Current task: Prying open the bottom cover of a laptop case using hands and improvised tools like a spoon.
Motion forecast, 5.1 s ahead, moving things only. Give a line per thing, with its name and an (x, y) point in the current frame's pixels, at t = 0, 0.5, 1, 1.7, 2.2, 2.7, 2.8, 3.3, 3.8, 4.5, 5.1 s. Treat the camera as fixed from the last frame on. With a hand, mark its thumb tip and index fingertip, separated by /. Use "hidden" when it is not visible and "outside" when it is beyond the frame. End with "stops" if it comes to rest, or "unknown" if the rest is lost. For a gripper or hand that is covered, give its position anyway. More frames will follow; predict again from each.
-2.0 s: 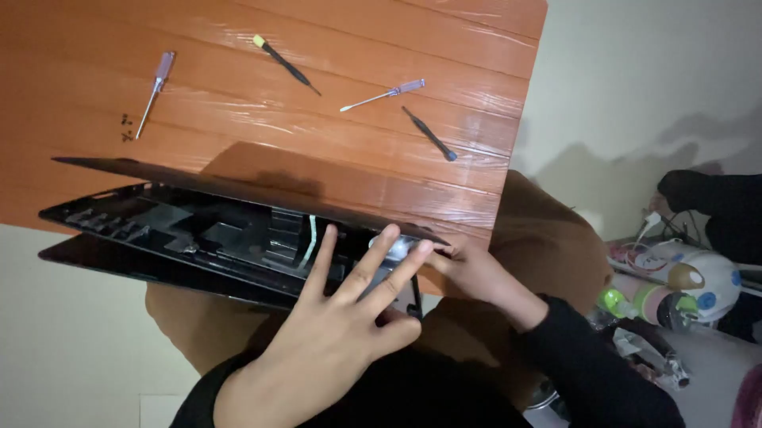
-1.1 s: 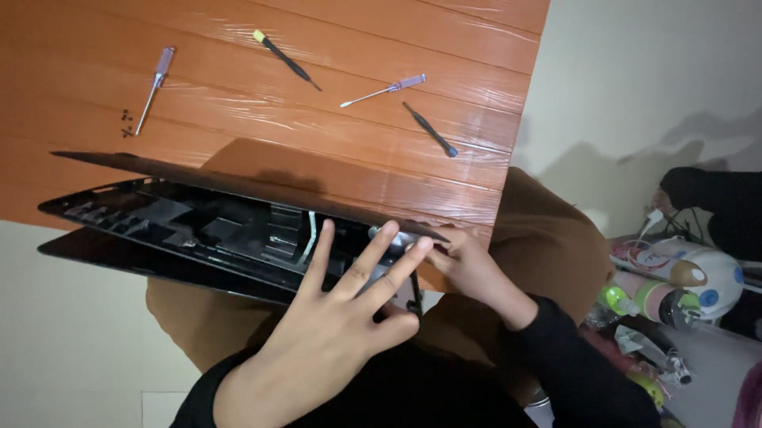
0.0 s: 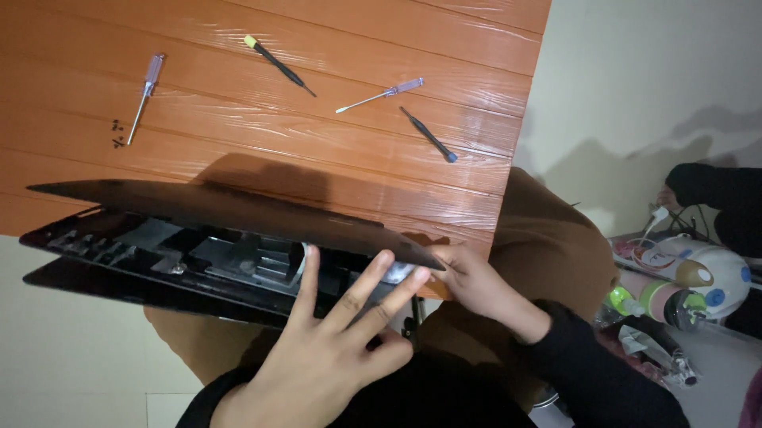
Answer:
black laptop: (229, 253) (231, 251) (231, 256) (229, 259) (230, 260) (230, 261) (229, 261) (229, 259) (234, 256) (246, 249) (250, 261)
metal spoon: (407, 273) (406, 266) (408, 266) (406, 266) (404, 267) (404, 272) (404, 275) (403, 272) (405, 270) (409, 297) (409, 297)
left hand: (393, 350)/(386, 349) (391, 347)/(384, 348) (389, 351)/(387, 349) (392, 350)/(388, 349) (392, 347)/(385, 350) (391, 351)/(383, 353) (389, 358)/(388, 356) (391, 350)/(383, 351) (390, 352)/(382, 350) (391, 343)/(387, 333) (384, 344)/(385, 320)
right hand: (426, 267)/(426, 279) (415, 274)/(398, 269) (423, 277)/(409, 273) (421, 273)/(409, 267) (415, 270)/(410, 272) (417, 275)/(410, 274) (417, 278)/(416, 276) (423, 277)/(422, 277) (426, 275)/(421, 268) (470, 253)/(454, 229) (434, 262)/(422, 236)

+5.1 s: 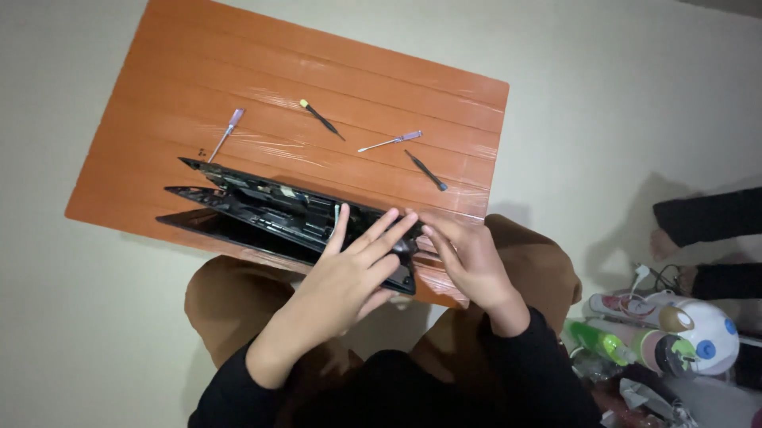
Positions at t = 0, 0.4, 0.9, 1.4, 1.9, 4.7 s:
black laptop: (298, 224) (298, 224) (296, 226) (294, 231) (316, 222) (318, 198)
left hand: (390, 297)/(391, 272) (391, 306)/(369, 235) (166, 199)/(193, 197) (176, 217)/(191, 208) (197, 236)/(213, 220) (260, 235)/(209, 203)
right hand: (428, 235)/(418, 215) (425, 229)/(408, 217) (420, 231)/(403, 219) (410, 220)/(392, 211) (424, 176)/(406, 169) (537, 138)/(521, 139)

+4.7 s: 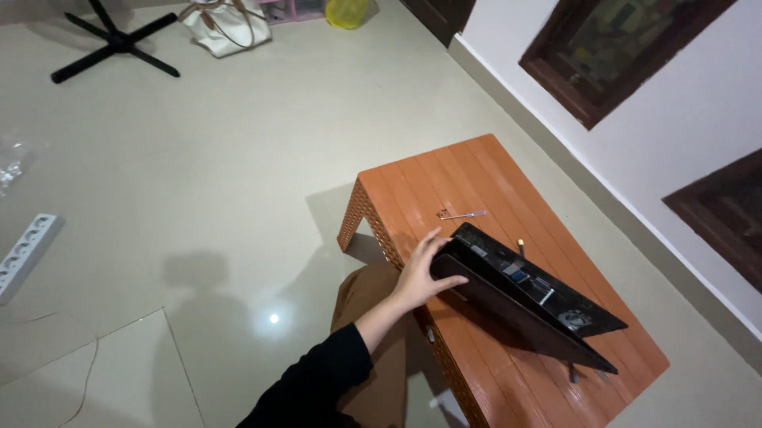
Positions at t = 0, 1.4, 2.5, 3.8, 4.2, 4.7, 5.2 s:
black laptop: (524, 300) (528, 299) (522, 287) (524, 280) stops
metal spoon: hidden (433, 240) (417, 240) (410, 235) (418, 241) (410, 237) (421, 239)
left hand: (466, 283)/(451, 240) (430, 235)/(418, 231) (416, 233)/(394, 225) (422, 236)/(404, 223) (426, 241)/(406, 229) (417, 240)/(409, 224) (430, 240)/(413, 223)
right hand: (656, 412)/(639, 400) (489, 265)/(493, 240) (504, 255)/(496, 251) (496, 261)/(495, 246) (500, 253)/(494, 243) (498, 262)/(493, 244) (492, 260)/(492, 243)

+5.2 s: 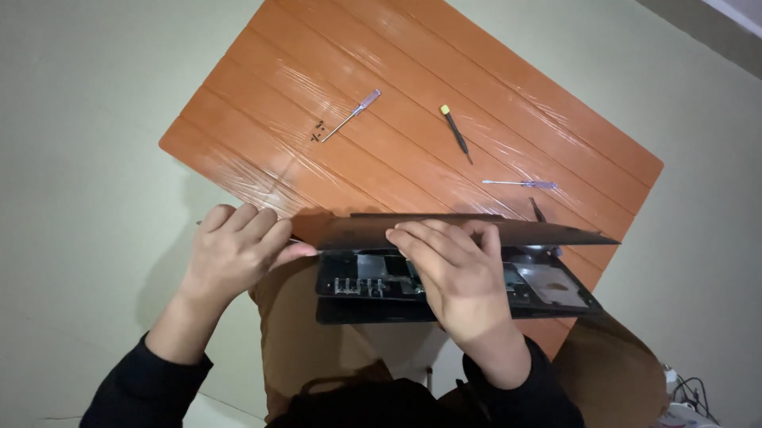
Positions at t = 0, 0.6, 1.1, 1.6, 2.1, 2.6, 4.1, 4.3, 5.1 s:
black laptop: (458, 270) (458, 265) (458, 264) (457, 268) (451, 263) (447, 259) (426, 271) (426, 270) (432, 262)
metal spoon: (300, 243) (308, 245) (315, 249) (314, 251) (314, 250) (311, 254) (309, 275) (311, 268) (311, 262)
left hand: (315, 236)/(277, 226) (313, 241)/(274, 242) (311, 249)/(274, 250) (308, 249)/(274, 253) (309, 248)/(277, 254) (301, 256)/(297, 275) (301, 287)/(302, 292) (309, 266)/(291, 295) (319, 274)/(304, 275)
right hand: (404, 257)/(392, 232) (405, 247)/(392, 224) (405, 240)/(391, 223) (400, 245)/(389, 226) (403, 245)/(387, 227) (403, 248)/(385, 233) (404, 272)/(384, 265) (404, 270)/(382, 258) (411, 251)/(388, 238)

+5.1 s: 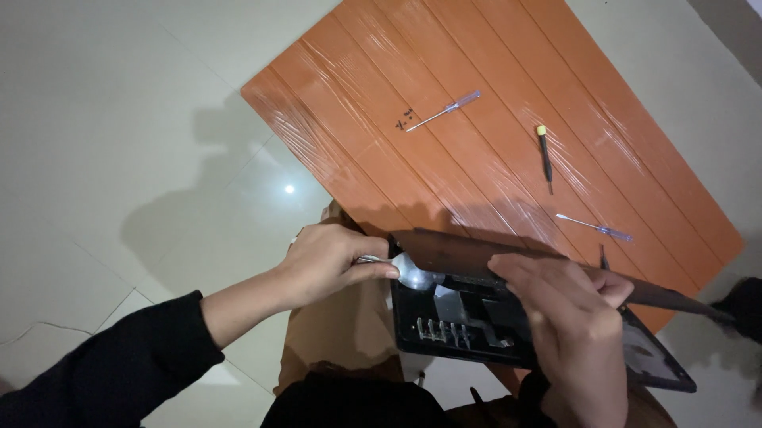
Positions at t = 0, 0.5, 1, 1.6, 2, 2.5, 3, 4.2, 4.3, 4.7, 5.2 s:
black laptop: (542, 311) (546, 307) (548, 315) (539, 310) (536, 295) (534, 295) (538, 294) (537, 330) (537, 335) (539, 339) (561, 368)
metal spoon: (383, 262) (394, 261) (399, 292) (393, 290) (386, 281) (385, 281) (382, 279) (422, 188) (422, 188) (440, 208) (440, 208)
left hand: (391, 277)/(371, 272) (396, 268)/(381, 279) (403, 301)/(391, 307) (399, 297)/(388, 304) (394, 291)/(378, 289) (393, 292)/(369, 291) (395, 296)/(368, 289) (431, 198)/(445, 191) (431, 199)/(443, 193) (395, 281)/(420, 250) (433, 387)/(431, 353)
right hand: (516, 291)/(494, 270) (512, 281)/(497, 266) (506, 302)/(486, 273) (468, 332)/(460, 306) (463, 352)/(456, 300) (461, 347)/(453, 291) (464, 352)/(456, 290) (461, 350)/(461, 303) (463, 349)/(460, 304) (466, 343)/(462, 299) (479, 330)/(478, 295)

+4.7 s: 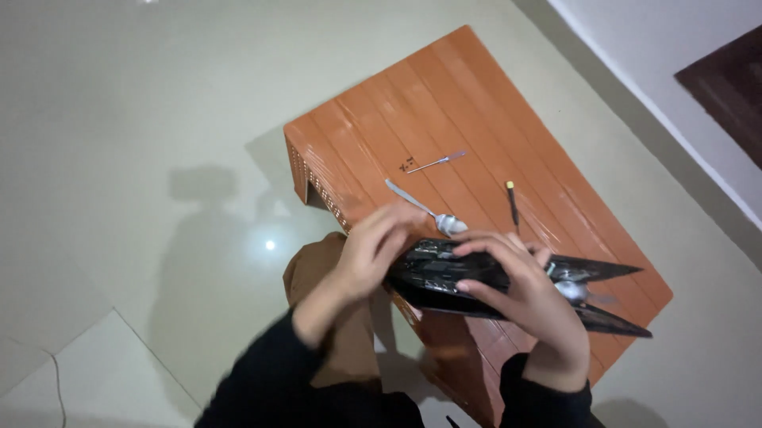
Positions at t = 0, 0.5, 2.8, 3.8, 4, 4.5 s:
black laptop: (512, 285) (528, 305) (535, 335) (530, 324) (547, 328) (555, 310)
long metal ruler: hidden hidden hidden outside (698, 344) (644, 292)
left hand: (410, 239)/(428, 221) (434, 320)/(434, 291) (444, 336)/(434, 323) (437, 332)/(426, 319) (452, 328)/(444, 312) (452, 311)/(461, 254)
right hand: (459, 292)/(457, 258) (468, 284)/(468, 259) outside (693, 397)/(711, 381) (637, 355)/(672, 332) (600, 321)/(614, 312)

